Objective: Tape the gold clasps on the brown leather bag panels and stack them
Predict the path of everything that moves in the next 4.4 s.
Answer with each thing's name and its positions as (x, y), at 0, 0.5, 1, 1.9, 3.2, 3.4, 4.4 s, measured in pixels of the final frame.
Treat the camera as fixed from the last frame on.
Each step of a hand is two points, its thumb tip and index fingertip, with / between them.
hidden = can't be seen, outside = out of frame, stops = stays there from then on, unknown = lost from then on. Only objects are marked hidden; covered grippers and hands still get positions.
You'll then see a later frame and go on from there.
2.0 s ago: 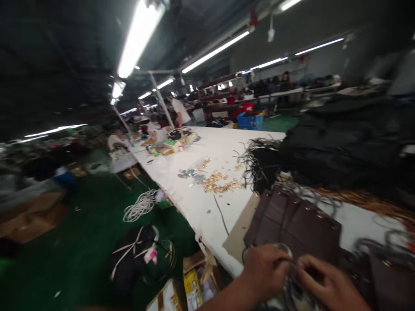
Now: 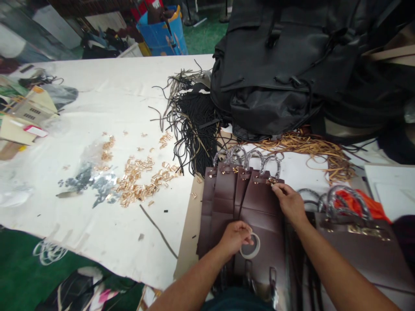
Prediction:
roll of clear tape: (250, 245) (250, 245) (250, 253) (237, 259) (240, 238) (239, 238) (239, 242)
left hand: (252, 231)/(251, 233) (252, 232)/(251, 233) (254, 243)/(252, 243) (242, 273)/(239, 242) (236, 223)/(236, 226) (236, 222)/(236, 225) (237, 230)/(238, 235)
right hand: (274, 187)/(273, 187) (273, 184)/(274, 184) (272, 186)/(271, 185) (254, 233)/(249, 226) (263, 184)/(261, 185) (262, 179)/(261, 179) (262, 180)/(261, 180)

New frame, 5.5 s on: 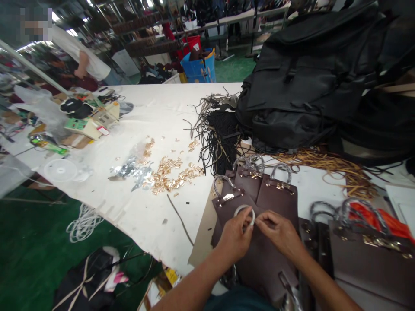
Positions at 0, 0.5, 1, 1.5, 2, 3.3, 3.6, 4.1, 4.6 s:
roll of clear tape: (244, 218) (252, 224) (249, 222) (249, 222) (249, 223) (208, 242) (207, 238) (199, 230) (212, 209)
stack of brown leather panels: (249, 187) (249, 187) (249, 187) (249, 187) (249, 187) (232, 214) (235, 210) (243, 239) (239, 230)
brown leather panel with gold clasp: (256, 249) (256, 249) (256, 249) (256, 249) (256, 249) (240, 259) (251, 250) (252, 248) (240, 235)
brown leather panel with gold clasp: (280, 212) (280, 212) (280, 212) (280, 212) (280, 212) (262, 236) (259, 229) hidden hidden
left hand: (252, 227)/(252, 208) (250, 211)/(251, 216) (244, 208)/(245, 214) (244, 208)/(245, 214) (244, 209)/(245, 216) (200, 231)/(203, 231) (200, 227)/(204, 228) (186, 222)/(190, 223) (205, 203)/(206, 204)
right hand: (258, 221)/(258, 226) (256, 213)/(259, 219) (255, 174)/(256, 177) (255, 172)/(258, 174) (254, 174)/(257, 174) (270, 199)/(272, 200) (264, 211)/(263, 205) (253, 205)/(250, 201) (237, 205)/(245, 201)

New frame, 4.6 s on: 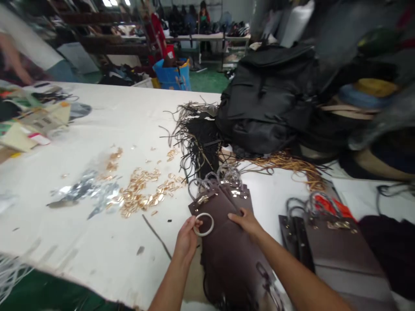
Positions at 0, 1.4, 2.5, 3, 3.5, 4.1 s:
roll of clear tape: (204, 225) outside (254, 255) (233, 240) stops
stack of brown leather panels: (232, 242) (239, 234) stops
left hand: (196, 219)/(196, 219) outside (257, 258)/(259, 261) (230, 226)/(230, 231) stops

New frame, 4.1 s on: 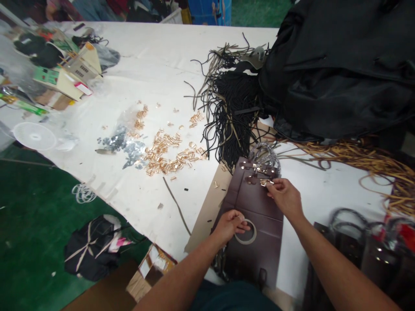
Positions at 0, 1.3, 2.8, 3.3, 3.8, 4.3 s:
roll of clear tape: (245, 232) (253, 228) (242, 220) (243, 221) (254, 236) (241, 218)
brown leather panel with gold clasp: hidden (244, 201) (244, 201) (244, 201) (228, 210) (229, 210)
left hand: (245, 216)/(243, 220) (257, 237)/(250, 210) (241, 207)/(241, 210) (242, 207)/(241, 210) (253, 229)/(253, 229) (246, 225)/(242, 208)
right hand: (267, 184)/(271, 184) (294, 218)/(295, 210) (261, 168)/(261, 171) (259, 169)/(261, 170) (238, 175)/(237, 177) (250, 193)/(247, 189)

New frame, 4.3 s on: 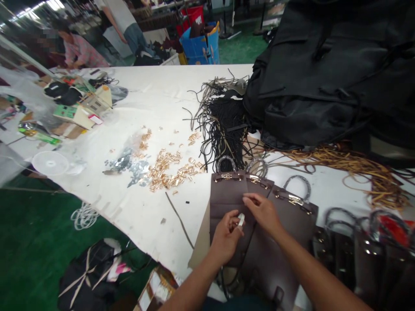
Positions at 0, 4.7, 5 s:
brown leather panel with gold clasp: (287, 246) (275, 241) (281, 244)
right hand: (244, 198)/(243, 196) (299, 247)/(307, 250) (311, 236)/(305, 232)

